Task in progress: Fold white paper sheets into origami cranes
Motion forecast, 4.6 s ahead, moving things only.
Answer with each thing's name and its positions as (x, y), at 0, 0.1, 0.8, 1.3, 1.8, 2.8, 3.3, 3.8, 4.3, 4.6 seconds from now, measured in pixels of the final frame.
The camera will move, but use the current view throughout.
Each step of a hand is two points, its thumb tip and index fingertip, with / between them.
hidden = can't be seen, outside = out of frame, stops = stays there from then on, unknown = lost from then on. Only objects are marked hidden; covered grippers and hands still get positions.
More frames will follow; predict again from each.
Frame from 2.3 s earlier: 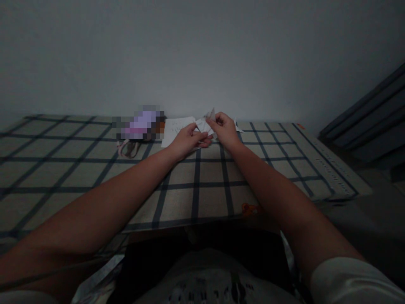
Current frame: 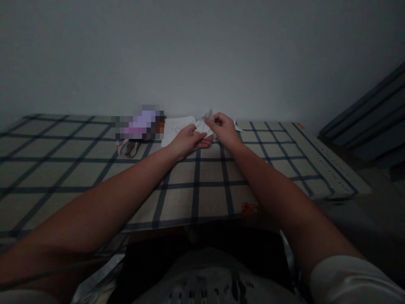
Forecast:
partly folded white origami paper: (204, 125) (205, 125) (205, 124) (202, 132) (201, 130) (197, 125) (196, 125) (197, 125) (196, 122) (190, 118)
left hand: (207, 134)/(206, 131) (207, 134)/(205, 131) (209, 132)/(208, 138) (203, 124)/(200, 128) (201, 124)/(198, 129) (200, 123)/(194, 130) (195, 119)/(192, 125) (199, 121)/(193, 129) (196, 118)/(191, 128) (191, 114)/(186, 124)
right hand: (205, 118)/(211, 124) (205, 118)/(211, 124) (206, 117)/(212, 122) (201, 125)/(207, 128) (201, 124)/(205, 127) (198, 129)/(202, 135) (198, 132)/(200, 132) (198, 128)/(202, 133) (196, 133)/(197, 132) (197, 132)/(199, 133)

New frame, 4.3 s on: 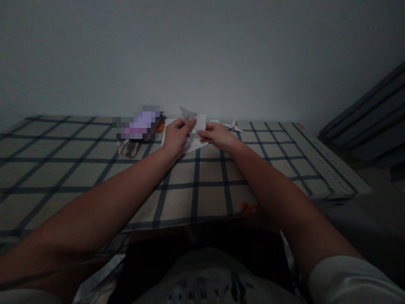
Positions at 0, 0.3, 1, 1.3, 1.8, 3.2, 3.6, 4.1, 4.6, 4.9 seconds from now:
partly folded white origami paper: (196, 122) (190, 118) (195, 126) (193, 128) (196, 122) (196, 126) (197, 128) (201, 130) (202, 133) (198, 127)
left hand: (196, 118)/(191, 128) (191, 115)/(186, 124) (192, 117)/(190, 124) (185, 112)/(184, 120) (183, 111)/(180, 114) (190, 115)/(196, 119) (193, 118)/(196, 119) (201, 127)/(203, 126) (202, 131)/(201, 132) (200, 123)/(199, 126)
right hand: (196, 133)/(197, 132) (197, 132)/(199, 134) (197, 132)/(198, 136) (196, 134)/(198, 138) (201, 127)/(206, 133) (202, 126)/(198, 127) (207, 132)/(199, 130) (202, 127)/(200, 130) (200, 127)/(205, 134) (205, 119)/(204, 127)

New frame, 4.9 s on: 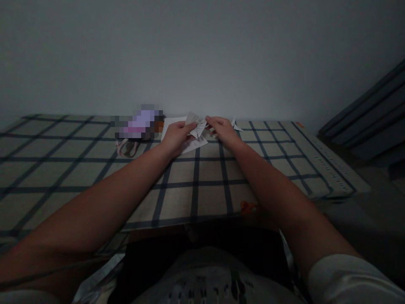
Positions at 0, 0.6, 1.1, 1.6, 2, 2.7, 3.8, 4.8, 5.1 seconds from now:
left hand: (199, 122)/(199, 125) (197, 123)/(194, 121) (201, 126)/(197, 124) (202, 126)/(200, 128) (201, 132)/(201, 124) (202, 131)/(198, 119) (204, 134)/(197, 118) (208, 140)/(204, 118) (203, 126)/(200, 112)
right hand: (204, 118)/(203, 126) (202, 125)/(199, 125) (200, 128)/(198, 126) (201, 129)/(204, 130) (202, 128)/(205, 129) (200, 126)/(206, 127) (202, 126)/(207, 126) (205, 122)/(211, 123) (202, 126)/(209, 127)

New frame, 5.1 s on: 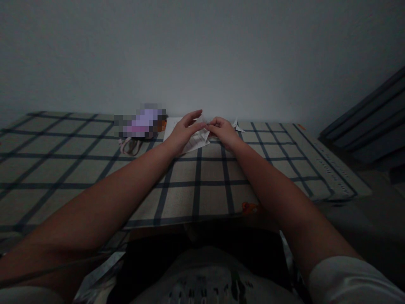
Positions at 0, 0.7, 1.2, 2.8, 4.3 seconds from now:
left hand: (205, 126)/(203, 112) (204, 125)/(202, 126) (203, 124)/(201, 127) unknown
right hand: (205, 126)/(211, 127) (202, 130)/(202, 133) (201, 131)/(202, 134) (204, 125)/(204, 125) (203, 125)/(204, 125)

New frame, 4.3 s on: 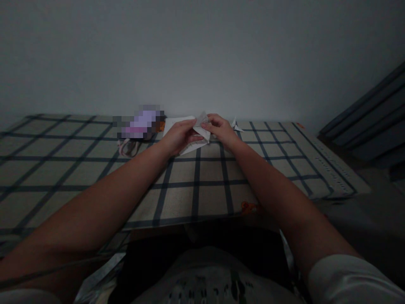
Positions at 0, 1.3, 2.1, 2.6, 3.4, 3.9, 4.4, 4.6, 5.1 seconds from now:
left hand: (198, 121)/(203, 123) (199, 121)/(205, 128) (198, 122)/(201, 124) (202, 124)/(203, 127) (203, 126)/(202, 129) (205, 128)/(202, 133) (205, 132)/(203, 135) stops
right hand: (202, 125)/(203, 125) (201, 125)/(205, 126) (204, 120)/(205, 122) (204, 121)/(208, 125) (203, 125)/(206, 127) (204, 122)/(209, 126) (206, 118)/(208, 123) stops

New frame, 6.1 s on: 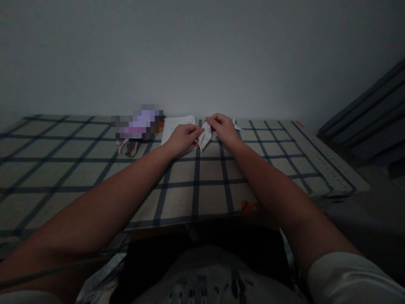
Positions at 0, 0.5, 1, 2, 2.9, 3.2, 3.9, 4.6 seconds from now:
partly folded white origami paper: (204, 134) (198, 127) (199, 128) (203, 124) (205, 121) (206, 120) (197, 127) (199, 126)
left hand: (205, 131)/(205, 137) (199, 121)/(199, 126) (198, 122)/(199, 127) (202, 130)/(196, 115) (208, 132)/(202, 118) (209, 135)/(201, 116) (198, 120)/(197, 122) (200, 122)/(199, 126)
right hand: (205, 117)/(209, 125) (199, 122)/(203, 125) (199, 123)/(204, 127) (202, 121)/(207, 120) (205, 115)/(211, 116) (207, 114)/(211, 115) (200, 122)/(203, 126) (200, 121)/(207, 129)

